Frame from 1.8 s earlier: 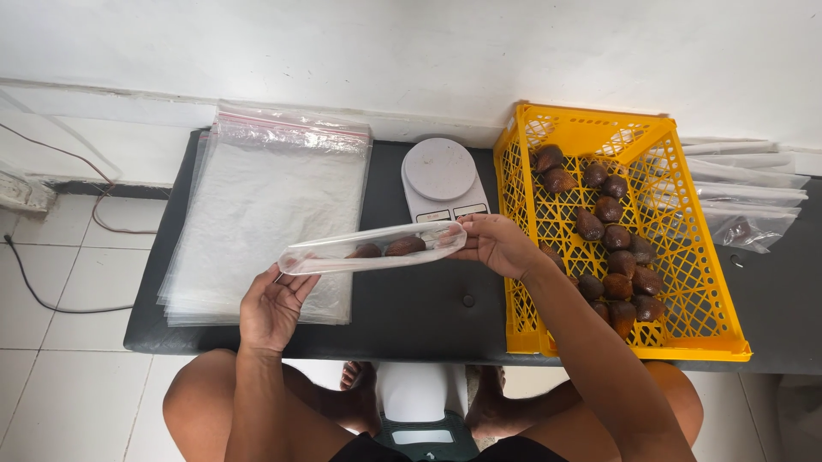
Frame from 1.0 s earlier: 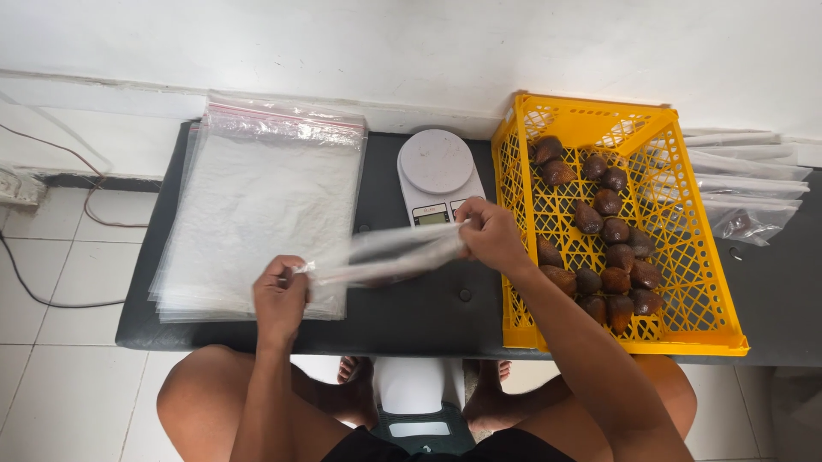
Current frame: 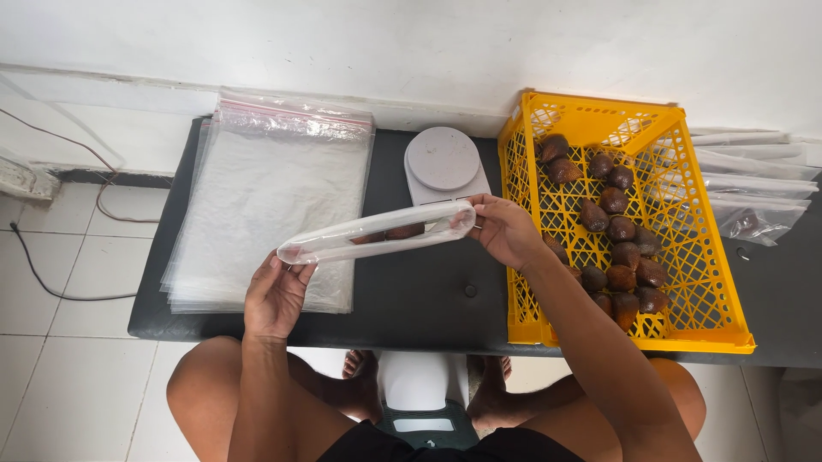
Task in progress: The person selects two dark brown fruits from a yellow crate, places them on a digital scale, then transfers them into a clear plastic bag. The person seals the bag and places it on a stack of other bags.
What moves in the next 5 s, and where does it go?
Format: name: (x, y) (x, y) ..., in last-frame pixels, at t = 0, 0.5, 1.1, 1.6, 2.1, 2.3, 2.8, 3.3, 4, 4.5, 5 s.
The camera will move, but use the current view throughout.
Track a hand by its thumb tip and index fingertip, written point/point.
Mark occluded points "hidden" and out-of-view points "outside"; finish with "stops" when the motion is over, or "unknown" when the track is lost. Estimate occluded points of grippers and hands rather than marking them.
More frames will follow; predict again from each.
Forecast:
clear zip bag with two brown fruits: (378, 234) (384, 249) (390, 252) (380, 247) (397, 234) (402, 236) (411, 232) (406, 228) (410, 235) (432, 224) (422, 223)
left hand: (276, 261)/(289, 251) (311, 266)/(307, 259) (306, 274)/(307, 261) (268, 283)/(283, 270) (305, 253)/(306, 242) (318, 248)/(311, 244) (319, 238)/(319, 230) (303, 237)/(311, 237) (294, 231)/(299, 225) (350, 216)/(351, 215) (348, 229)/(343, 213)
right hand: (479, 207)/(467, 204) (457, 226)/(459, 219) (467, 223)/(462, 221) (484, 209)/(467, 210) (491, 204)/(484, 197) (479, 216)/(484, 209) (495, 212)/(489, 206) (499, 206)/(494, 197) (505, 211)/(501, 204) (521, 191)/(518, 198) (503, 204)/(505, 191)

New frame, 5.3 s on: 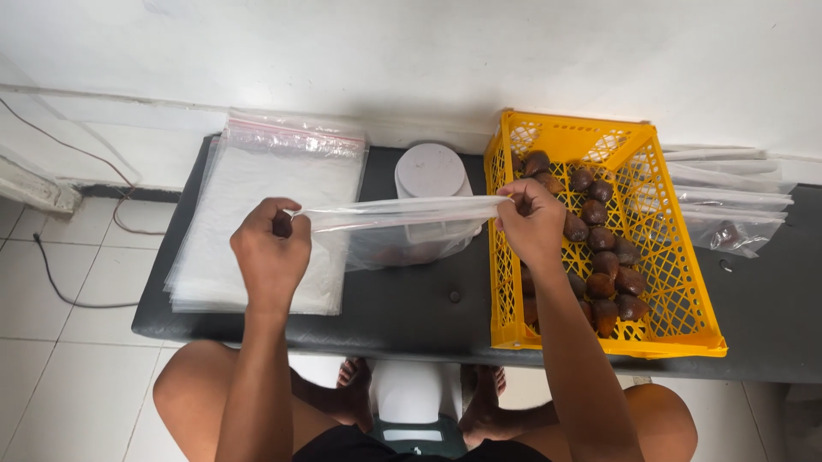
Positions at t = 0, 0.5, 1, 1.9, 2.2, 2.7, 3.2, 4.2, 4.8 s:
clear zip bag with two brown fruits: (401, 231) (400, 229) (403, 236) (396, 239) (400, 239) (401, 232) (407, 226) (411, 211) (404, 219)
left hand: (292, 223)/(298, 213) (299, 220)/(311, 218) (327, 228)/(320, 211) (290, 208)/(296, 203) (310, 217)/(311, 198) (295, 200)/(298, 195) (324, 201)/(316, 192) (278, 192)/(293, 192) (280, 175)/(270, 178)
right hand: (508, 208)/(500, 195) (521, 196)/(486, 207) (494, 216)/(493, 204) (513, 214)/(496, 206) (500, 214)/(495, 201) (521, 198)/(509, 195) (502, 199)/(500, 190) (549, 190)/(526, 186) (555, 189)/(553, 178)

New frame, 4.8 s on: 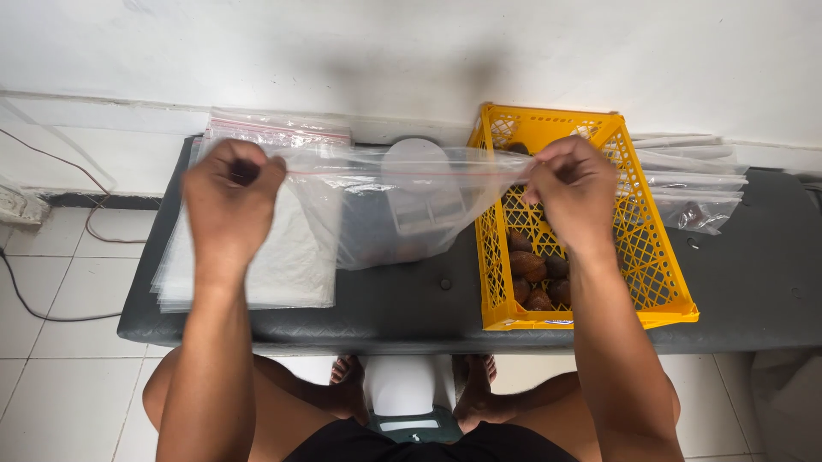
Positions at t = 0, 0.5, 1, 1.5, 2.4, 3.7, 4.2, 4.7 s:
clear zip bag with two brown fruits: (401, 203) (399, 208) (384, 202) (381, 209) (402, 228) (395, 245) (394, 213) (397, 181)
left hand: (278, 163)/(269, 166) (292, 171)/(286, 173) (225, 151)/(230, 144) (242, 161)/(268, 169) (284, 243)/(308, 203) (207, 198)/(239, 210) (218, 118)/(216, 116) (278, 155)/(280, 143)
right hand: (540, 170)/(538, 159) (518, 175)/(515, 166) (527, 172)/(526, 168) (529, 176)/(502, 171) (553, 164)/(534, 170) (586, 168)/(588, 155) (576, 148)/(574, 142) (529, 109)/(528, 108)

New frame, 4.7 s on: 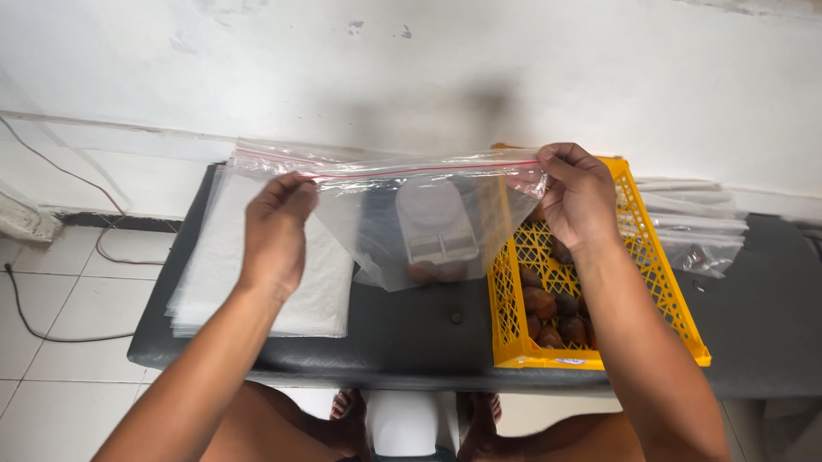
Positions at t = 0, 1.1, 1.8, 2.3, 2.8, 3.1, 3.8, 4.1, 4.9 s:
clear zip bag with two brown fruits: (419, 216) (314, 186) (326, 266) (331, 267) (349, 267) (349, 267) (333, 266) (339, 264) (338, 217)
left hand: (309, 188)/(311, 177) (185, 226)/(194, 227) (265, 363)/(259, 363) (269, 367)/(265, 360) (290, 368)/(288, 373) (282, 353)/(286, 361) (251, 339)/(255, 348) (260, 346)/(262, 341) (213, 244)/(212, 236)
right hand: (544, 154)/(543, 153) (440, 165)/(441, 178) (415, 327)/(417, 321) (413, 323)/(407, 317) (438, 319)/(431, 317) (439, 323)/(432, 322) (419, 329)/(421, 328) (426, 323)/(422, 319) (456, 185)/(453, 177)

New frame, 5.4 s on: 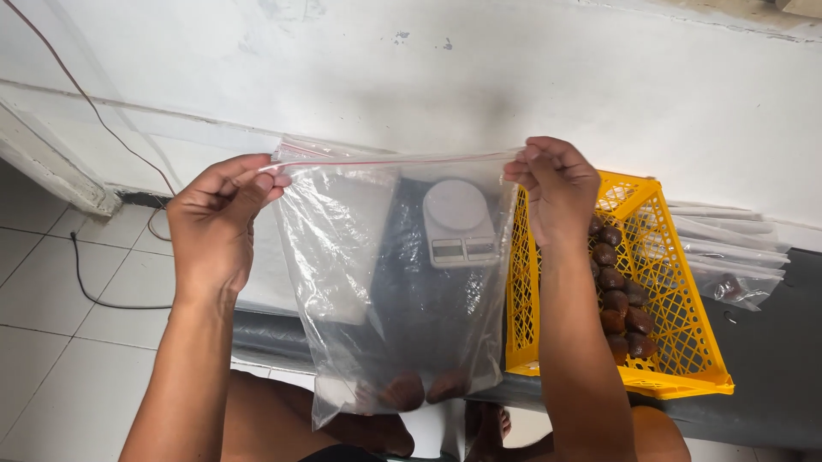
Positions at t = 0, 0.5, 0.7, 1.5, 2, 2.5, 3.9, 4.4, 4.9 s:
clear zip bag with two brown fruits: (396, 282) (360, 199) (365, 259) (357, 267) (354, 272) (351, 268) (354, 258) stops
left hand: (268, 179)/(262, 159) (252, 248)/(248, 240) (309, 360)/(311, 349) (359, 236)/(348, 215) (349, 245)/(332, 221) (343, 236)/(318, 218) (400, 325)/(397, 321) (393, 324)/(393, 322) (325, 331)/(322, 333)
right hand: (529, 151)/(529, 143) (492, 201)/(483, 194) (455, 288)/(453, 288) (371, 227)/(369, 208) (370, 234)/(360, 212) (375, 239)/(370, 213) (433, 317)/(428, 313) (427, 302)/(432, 309) (425, 298)/(433, 300)

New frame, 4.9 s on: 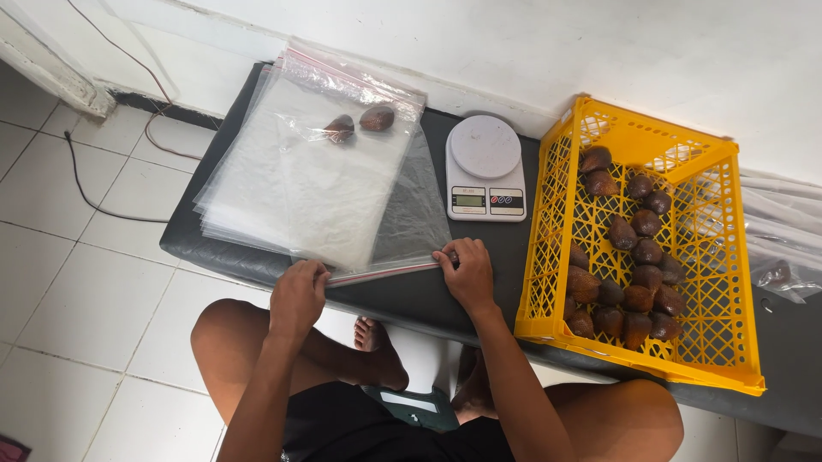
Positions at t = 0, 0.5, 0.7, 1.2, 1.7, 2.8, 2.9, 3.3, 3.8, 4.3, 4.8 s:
left hand: (326, 275)/(322, 276) (354, 289)/(362, 276) (344, 282)/(349, 277) (331, 285)/(337, 276) (372, 308)/(363, 270) (302, 278)/(314, 272) (299, 282)/(315, 271) (303, 284)/(318, 272) (334, 278)/(327, 270) (318, 260)/(322, 254) (347, 275)/(351, 249)
right hand: (437, 251)/(445, 254) (426, 270)/(420, 266) (425, 260)/(423, 263) (426, 257)/(423, 262) (416, 288)/(414, 260) (428, 250)/(427, 251) (427, 249)/(429, 250) (444, 249)/(430, 247) (425, 249)/(421, 250) (421, 244)/(419, 243) (426, 246)/(414, 236)

